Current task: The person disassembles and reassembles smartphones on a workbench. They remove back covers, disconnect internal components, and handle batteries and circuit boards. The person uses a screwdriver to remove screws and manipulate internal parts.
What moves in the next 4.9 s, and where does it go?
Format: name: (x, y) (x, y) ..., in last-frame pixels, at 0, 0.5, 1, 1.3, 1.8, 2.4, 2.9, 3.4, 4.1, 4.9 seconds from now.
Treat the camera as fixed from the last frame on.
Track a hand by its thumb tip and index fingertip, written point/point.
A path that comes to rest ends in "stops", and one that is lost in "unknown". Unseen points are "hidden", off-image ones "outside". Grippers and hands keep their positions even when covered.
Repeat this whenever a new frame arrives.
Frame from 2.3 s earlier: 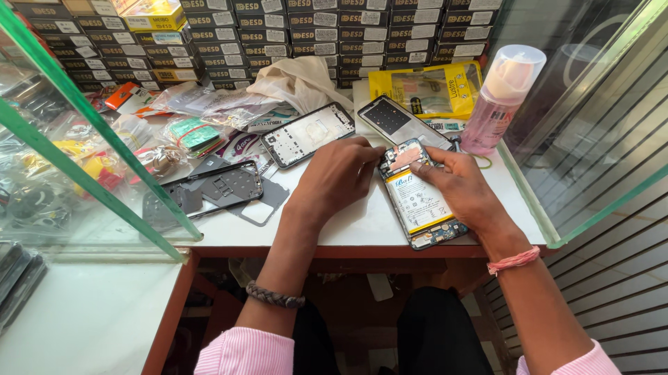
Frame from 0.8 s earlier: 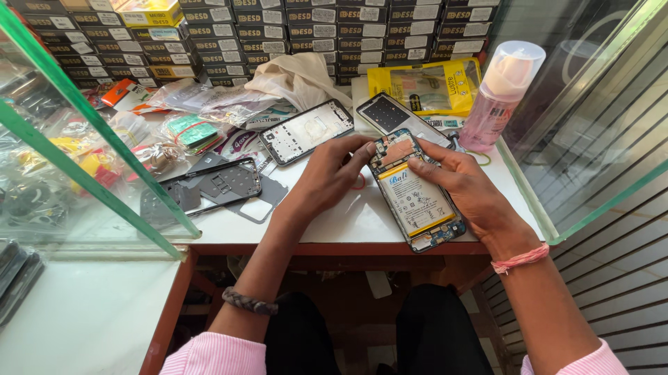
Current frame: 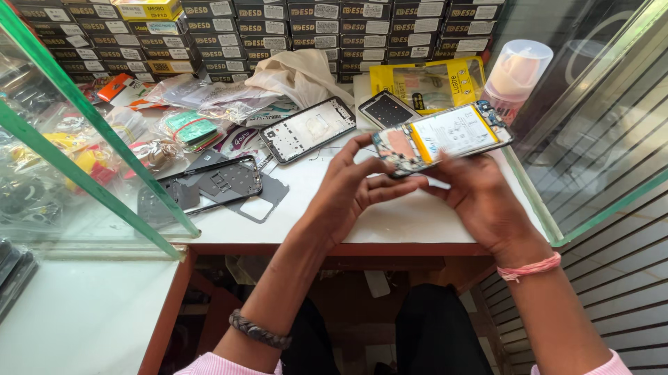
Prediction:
opened smartphone with exposed yellow-edged battery: (443, 139) (444, 142) (433, 148) stops
left hand: (389, 163)/(386, 133) (390, 185)/(397, 174) (377, 199)/(380, 192) (379, 200)/(381, 195) (380, 202)/(385, 195) (382, 202)/(378, 206) (390, 195)/(386, 197) (393, 196)/(391, 194) (398, 192)/(390, 190) (381, 196)/(394, 179)
right hand: (448, 156)/(432, 140) (425, 165)/(414, 154) (417, 168)/(408, 169) (416, 170)/(409, 171) (414, 172)/(408, 171) (415, 170)/(409, 174) (415, 172)/(407, 172) (414, 172)/(409, 171) stops

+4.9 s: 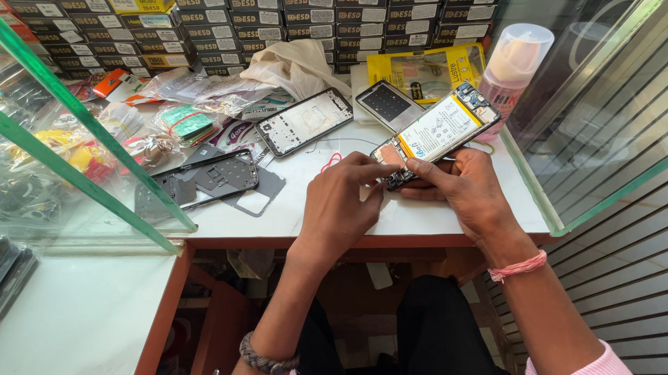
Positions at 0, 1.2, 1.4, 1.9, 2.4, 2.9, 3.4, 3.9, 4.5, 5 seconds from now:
opened smartphone with exposed yellow-edged battery: (435, 136) (442, 132) (441, 133) (439, 130) (440, 130) (441, 129) (438, 130) (438, 131) (440, 131) (446, 127)
left hand: (381, 187)/(394, 169) (375, 173)/(370, 166) (382, 167)/(380, 160) (402, 178)/(402, 166) (403, 180)/(399, 163) (409, 178)/(394, 166) (397, 174)/(393, 163) (393, 176)/(381, 165) (388, 174)/(379, 163) (377, 154)/(368, 131)
right hand: (413, 163)/(408, 157) (420, 155)/(413, 149) (419, 157)/(412, 149) (419, 159)/(413, 149) (419, 162)/(414, 148) (416, 162)/(412, 151) (415, 159)/(410, 148) (416, 161)/(411, 150) (417, 162)/(412, 150) (428, 157)/(424, 142)

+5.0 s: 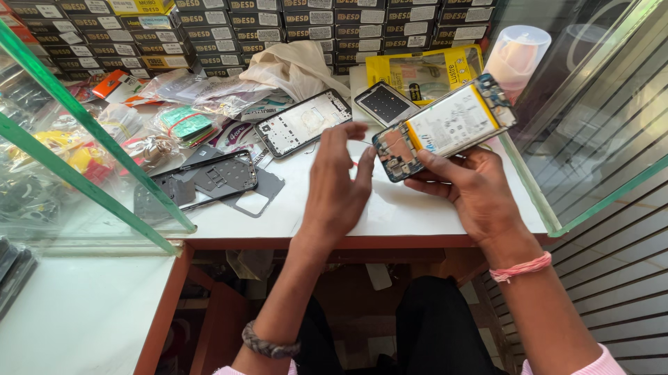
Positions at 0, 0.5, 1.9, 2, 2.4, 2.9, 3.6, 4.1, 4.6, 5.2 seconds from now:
opened smartphone with exposed yellow-edged battery: (444, 128) (444, 133) (405, 174) (408, 173) (407, 169) (421, 143) stops
left hand: (375, 154)/(366, 132) (353, 131)/(349, 120) (381, 149)/(387, 142) (391, 151)/(395, 145) (401, 150)/(390, 128) (452, 143)/(432, 138) (448, 141)/(431, 136) stops
right hand: (426, 157)/(421, 142) (457, 142)/(451, 128) (413, 172)/(402, 180) (418, 170)/(403, 177) (414, 174)/(400, 176) (422, 182)/(417, 174) (421, 174)/(415, 171) stops

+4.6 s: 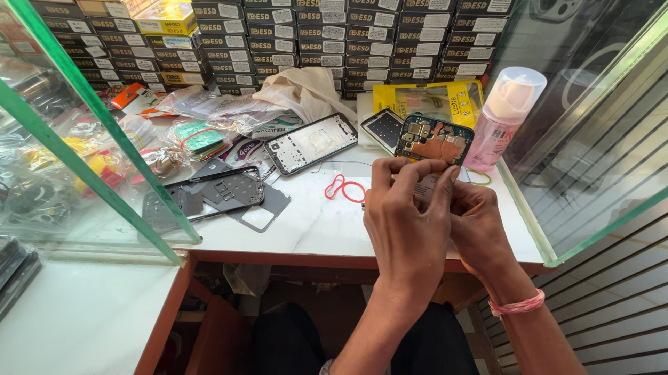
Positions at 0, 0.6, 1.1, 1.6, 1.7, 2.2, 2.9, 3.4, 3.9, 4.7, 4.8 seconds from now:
opened smartphone with exposed yellow-edged battery: (426, 174) (425, 174) (414, 191) (418, 203) (417, 203) (415, 200) (402, 197) (385, 175) (385, 180) (382, 187) (381, 187)
left hand: (453, 174)/(438, 165) (451, 174)/(440, 167) (408, 168)/(406, 164) (410, 186)/(408, 177) (409, 188)/(405, 176) (405, 185)/(404, 173) (388, 172)/(390, 167) (362, 165)/(365, 158) (357, 169)/(368, 170) stops
right hand: (426, 201)/(419, 194) (425, 202)/(419, 198) (422, 197)/(412, 192) (455, 179)/(429, 164) (450, 177)/(428, 162) (442, 167)/(433, 170) (421, 162)/(406, 161) (422, 208)/(403, 182) (422, 217)/(407, 192) (418, 224)/(398, 192) (423, 225)/(401, 192)

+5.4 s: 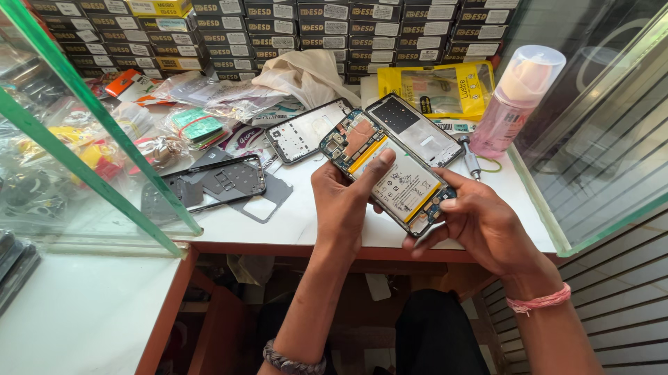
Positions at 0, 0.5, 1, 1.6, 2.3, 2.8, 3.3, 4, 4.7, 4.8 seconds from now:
opened smartphone with exposed yellow-edged battery: (388, 173) (378, 172) (383, 186) (378, 181) (379, 179) (380, 178) (379, 179) (377, 178) (418, 167) (422, 168)
left hand: (388, 153)/(386, 158) (368, 150)/(367, 148) (383, 163)/(363, 144) (373, 160)/(351, 139) (376, 158)/(347, 138) (377, 159)/(347, 138) (375, 158)/(346, 138) (373, 157)/(343, 136) (329, 144)/(355, 132) (320, 140)/(337, 133)
right hand: (449, 200)/(409, 175) (439, 217)/(437, 144) (415, 233)/(415, 212) (405, 221)/(398, 200) (409, 222)/(406, 205) (411, 219)/(407, 205) (409, 219)/(406, 202) (406, 222)/(403, 200) (404, 203)/(425, 147) (414, 210)/(423, 159)

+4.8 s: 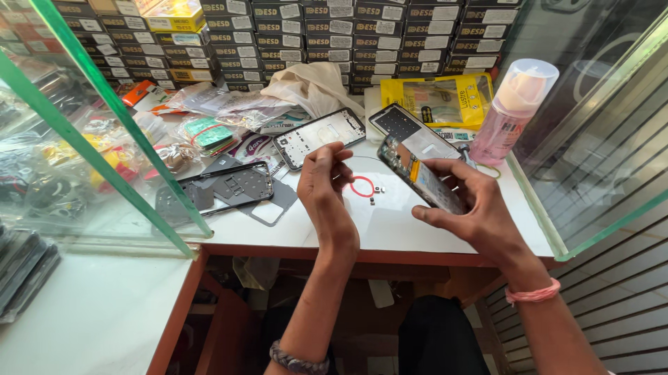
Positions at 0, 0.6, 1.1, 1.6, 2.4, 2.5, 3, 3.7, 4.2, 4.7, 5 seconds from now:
opened smartphone with exposed yellow-edged battery: (422, 177) (421, 188) (406, 226) (401, 224) (396, 220) (396, 220) (396, 220) (396, 220) (410, 216) stops
tiny black camera module: (378, 191) hidden hidden hidden (356, 187) (357, 186) (364, 186) (361, 191) (373, 192) hidden hidden
left hand: (325, 150)/(342, 144) (372, 194)/(366, 187) (353, 171)/(349, 163) (346, 173)/(342, 170) (353, 178)/(349, 182) (355, 181)/(350, 183) (357, 185)/(355, 188) (352, 181)/(353, 179) (354, 195)/(357, 179) stops
right hand: (415, 216)/(423, 169) (414, 227)/(418, 174) (404, 263)/(391, 202) (398, 262)/(391, 199) (368, 185)/(368, 175) (368, 191)/(368, 175) (372, 192)/(370, 182) (369, 198)/(364, 185) (384, 200)/(375, 185) (379, 223)/(359, 210) (380, 226)/(357, 213)

